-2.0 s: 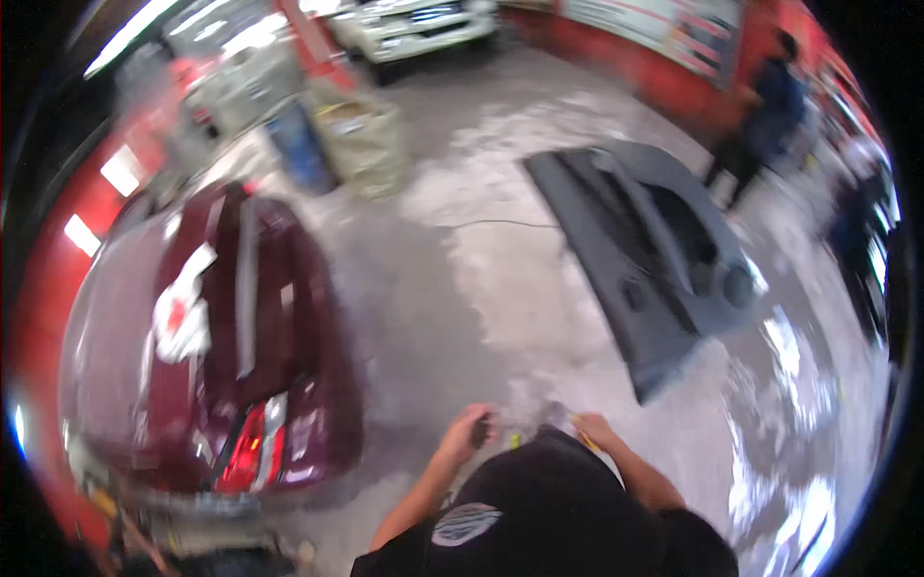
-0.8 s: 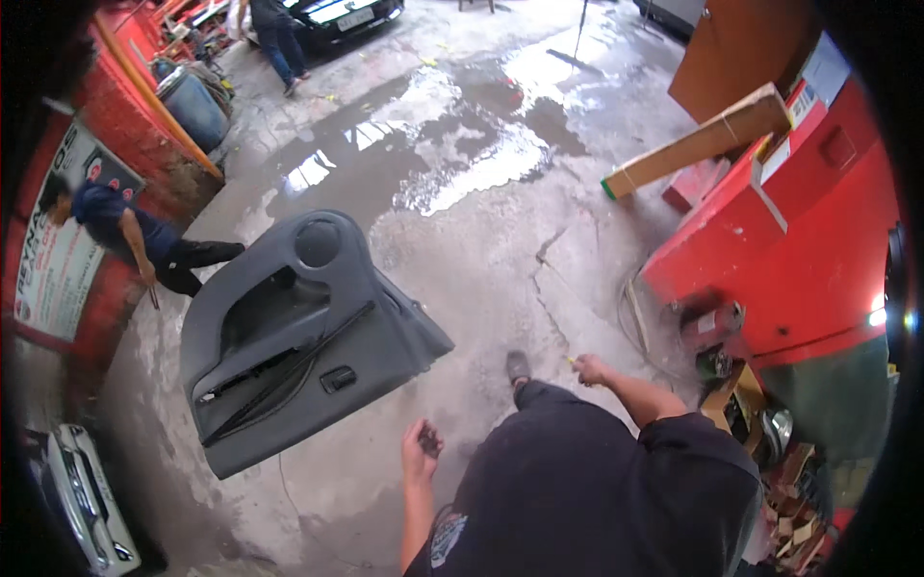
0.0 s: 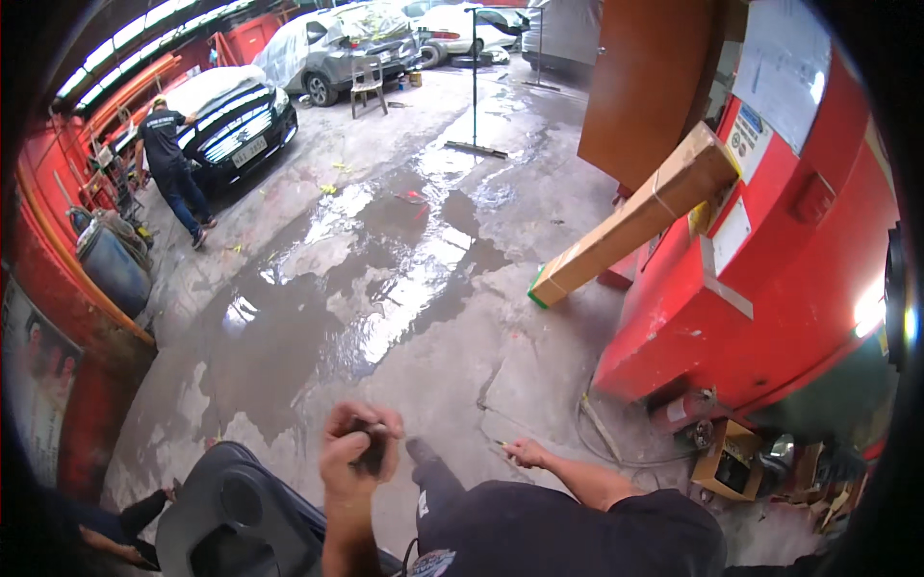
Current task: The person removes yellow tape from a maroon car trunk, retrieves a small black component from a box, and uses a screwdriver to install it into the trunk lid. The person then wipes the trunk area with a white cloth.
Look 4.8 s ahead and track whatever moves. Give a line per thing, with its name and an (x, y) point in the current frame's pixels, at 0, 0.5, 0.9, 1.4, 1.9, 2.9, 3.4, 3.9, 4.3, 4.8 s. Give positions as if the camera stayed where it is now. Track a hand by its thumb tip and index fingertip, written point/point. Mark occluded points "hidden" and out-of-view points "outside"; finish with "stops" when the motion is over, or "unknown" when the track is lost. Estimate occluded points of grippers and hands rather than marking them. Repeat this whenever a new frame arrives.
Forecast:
small black component: (371, 447) hidden hidden hidden hidden (295, 121) (312, 91) (308, 81) (294, 75) (283, 69)
thin yellow pry tool: (500, 444) (508, 376) (458, 321) (364, 238) (381, 212) (341, 136) (350, 126) (338, 86) (341, 92) (312, 83)
left hand: (361, 440)/(367, 418) (160, 231)/(162, 215) unknown
right hand: (505, 444)/(511, 456) (505, 377)/(507, 392) (456, 321)/(461, 334) (363, 236)/(373, 243) (379, 211)/(382, 218) (341, 134)/(345, 137) (348, 124)/(352, 128) (337, 86)/(340, 88) (339, 91)/(342, 93) (311, 83)/(313, 83)

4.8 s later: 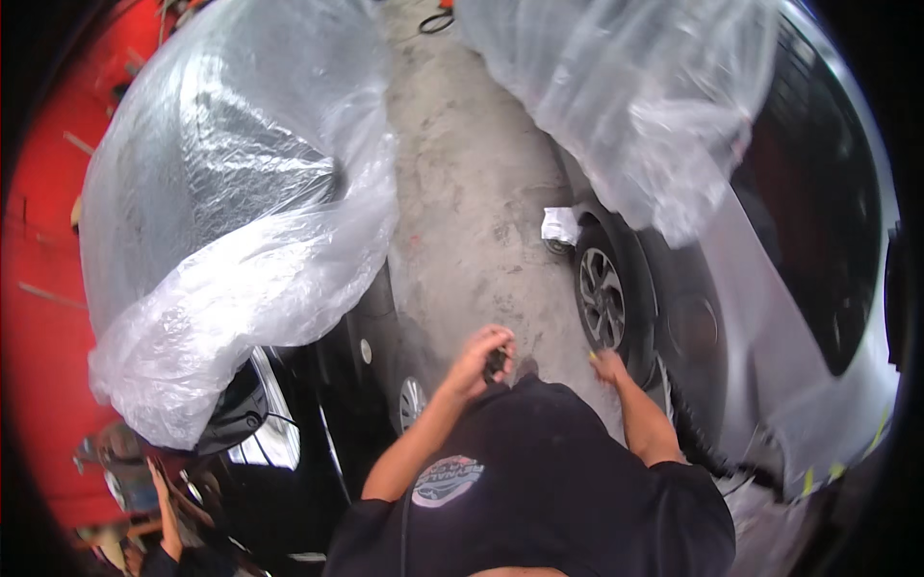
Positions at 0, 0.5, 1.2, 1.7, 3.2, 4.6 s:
small black component: (495, 362) (402, 122) (385, 14) outside outside outside
thin yellow pry tool: (593, 356) (531, 183) (462, 28) (445, 18) outside outside
left hand: (502, 334)/(507, 337) (398, 110)/(403, 111) (383, 11)/(386, 12) outside outside outside
right hand: (589, 357)/(595, 369) (531, 181)/(538, 190) (461, 28)/(464, 32) (442, 18)/(445, 21) outside outside

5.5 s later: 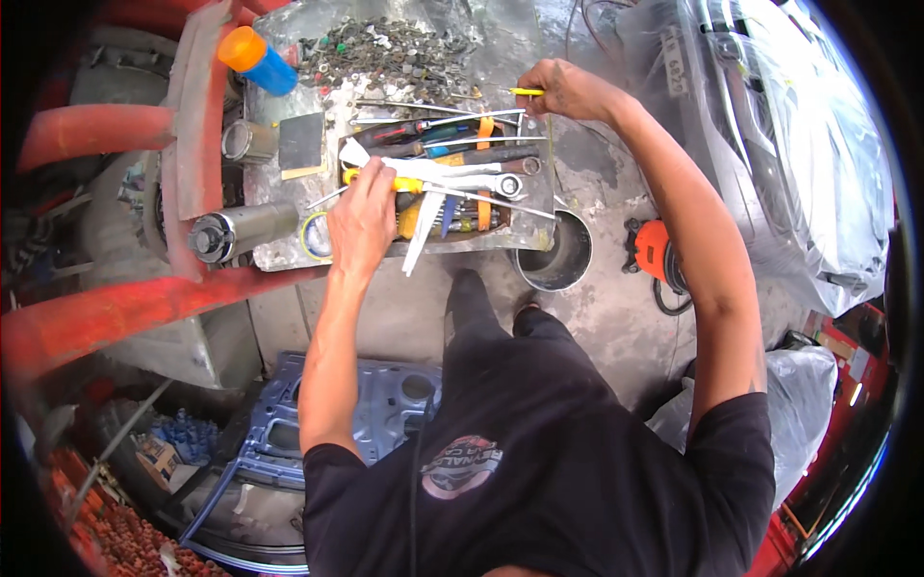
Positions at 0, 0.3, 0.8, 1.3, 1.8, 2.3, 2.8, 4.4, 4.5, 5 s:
small black component: hidden hidden hidden hidden hidden hidden (404, 235) (437, 316) (444, 312) (479, 313)
thin yellow pry tool: (527, 92) (529, 102) (536, 111) (571, 116) (546, 143) (516, 176) (631, 139) (561, 120) (576, 124) (630, 145)
yellow-handled screwdriver: (426, 188) (420, 201) (415, 194) (414, 185) (423, 193) (443, 150) (603, 79) (543, 83) (562, 88) (641, 79)
metal T-handle socket wrench: (437, 108) (437, 107) (444, 109) (442, 109) (442, 109) (442, 109) (442, 109) (471, 108) (496, 109) (578, 110)
left hand: (387, 192)/(389, 171) (380, 204)/(382, 185) (379, 201)/(378, 180) (381, 192)/(378, 173) (379, 207)/(373, 188) (433, 239)/(422, 228) (418, 231)/(415, 215) (416, 294)/(428, 277) (427, 288)/(438, 273) (473, 286)/(482, 279)
right hand: (535, 108)/(530, 106) (534, 113)/(535, 112) (538, 125)/(533, 123) (563, 130)/(560, 116) (503, 210)/(489, 197) (505, 185)/(503, 181) (611, 131)/(598, 129) (539, 121)/(534, 122) (557, 117)/(547, 117) (638, 115)/(620, 104)

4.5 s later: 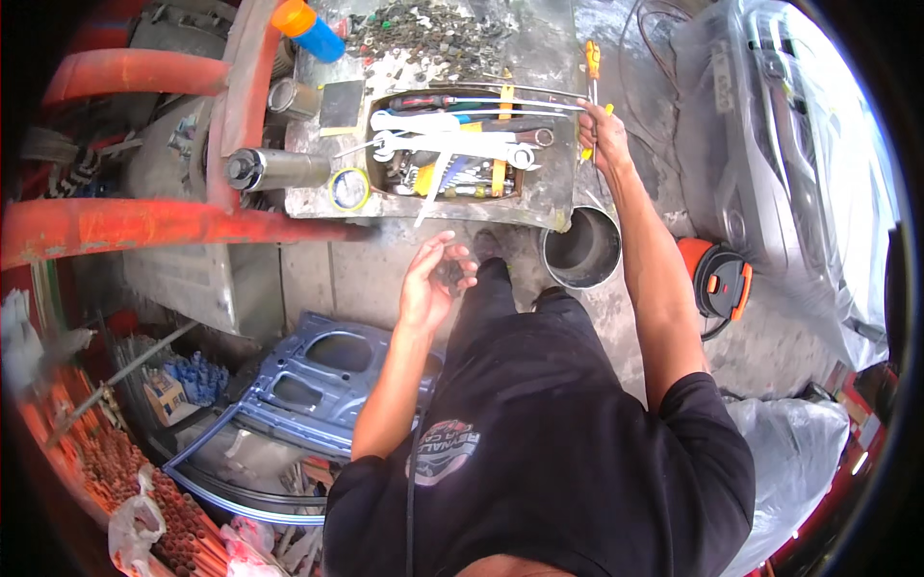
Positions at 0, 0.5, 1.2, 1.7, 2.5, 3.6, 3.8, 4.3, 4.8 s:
small black component: (449, 273) (483, 280) (622, 358) (692, 344) hidden (839, 389) (847, 388) (852, 388) (853, 393)
thin yellow pry tool: (605, 114) (653, 135) (696, 372) (720, 436) (788, 422) (835, 398) (843, 396) (849, 394) (852, 397)
yellow-handled screwdriver: (595, 79) (671, 74) (710, 341) (737, 415) (798, 410) (840, 390) (848, 389) (853, 390) (854, 395)
metal T-handle socket wrench: (520, 87) (589, 85) (710, 372) (734, 433) (799, 420) (841, 399) (846, 401) (852, 399) (854, 405)
left hand: (435, 247)/(449, 235) (481, 252)/(492, 248) (640, 340)/(639, 344) (705, 338)/(698, 340) (777, 350)/(777, 351) (840, 392)/(837, 393) (847, 390)/(846, 391) (853, 391)/(852, 391) (853, 395)/(853, 394)
right hand: (586, 104)/(576, 104) (663, 106)/(644, 93) (697, 369)/(686, 372) (726, 430)/(720, 425) (792, 418)/(790, 414) (837, 395)/(836, 393) (845, 393)/(844, 391) (851, 392)/(850, 390) (854, 396)/(854, 393)

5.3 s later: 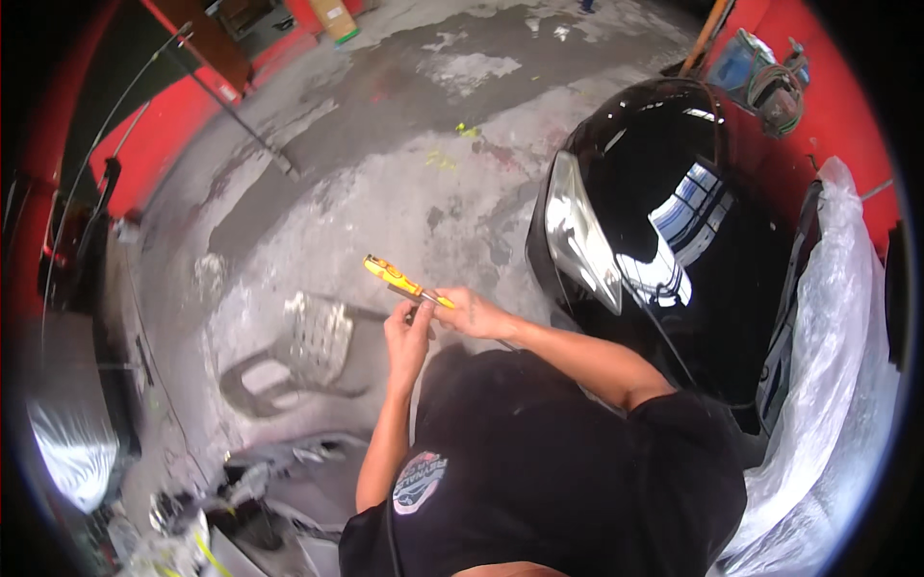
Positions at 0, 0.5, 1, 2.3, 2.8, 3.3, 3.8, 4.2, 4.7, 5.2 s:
small black component: (411, 316) hidden hidden hidden outside outside outside outside outside outside
thin yellow pry tool: (445, 301) (479, 131) (498, 76) hidden hidden outside outside outside outside outside
yellow-handled screwdriver: (416, 290) (466, 116) (495, 67) (506, 28) (482, 7) outside outside outside outside outside
metal T-handle socket wrench: (433, 303) (489, 166) (492, 96) hidden hidden outside outside outside outside outside
left hand: (428, 301)/(430, 308) (374, 198)/(375, 207) (365, 191)/(368, 196) (410, 24)/(409, 26) outside outside outside outside outside outside
right hand: (429, 308)/(425, 311) (464, 129)/(465, 139) (485, 74)/(486, 80) (502, 30)/(504, 32) (485, 6)/(488, 9) outside outside outside outside outside

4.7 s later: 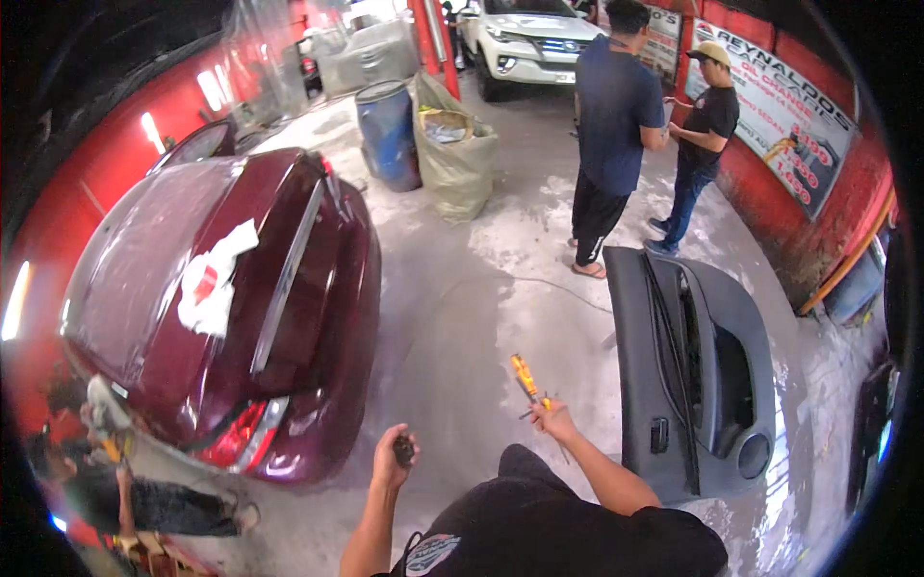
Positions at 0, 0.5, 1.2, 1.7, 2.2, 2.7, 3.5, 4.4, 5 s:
small black component: (404, 450) (445, 299) (395, 177) (366, 152) (316, 154) (279, 169) (258, 202) (276, 217) (264, 230)
thin yellow pry tool: (546, 404) (509, 283) (444, 145) (384, 128) (319, 136) (283, 149) hidden (286, 253) (270, 250)
yellow-handled screwdriver: (533, 392) (495, 274) (434, 146) (375, 131) (312, 142) (278, 156) (264, 214) (286, 260) (272, 252)
metal T-handle socket wrench: (557, 440) (525, 305) (444, 147) (380, 128) (315, 139) (280, 151) (260, 207) (272, 263) (263, 257)
left hand: (397, 431)/(404, 433) (444, 283)/(448, 287) (392, 170)/(397, 170) (362, 149)/(366, 149) (312, 153)/(317, 151) (272, 171)/(275, 170) (253, 205)/(256, 209) (274, 221)/(278, 224) (263, 233)/(264, 236)
right hand: (533, 406)/(529, 412) (497, 284)/(500, 293) (436, 146)/(436, 154) (378, 130)/(379, 135) (315, 138)/(316, 142) (281, 152)/(283, 155) (265, 208)/(265, 210) (286, 251)/(285, 256) (274, 242)/(272, 248)

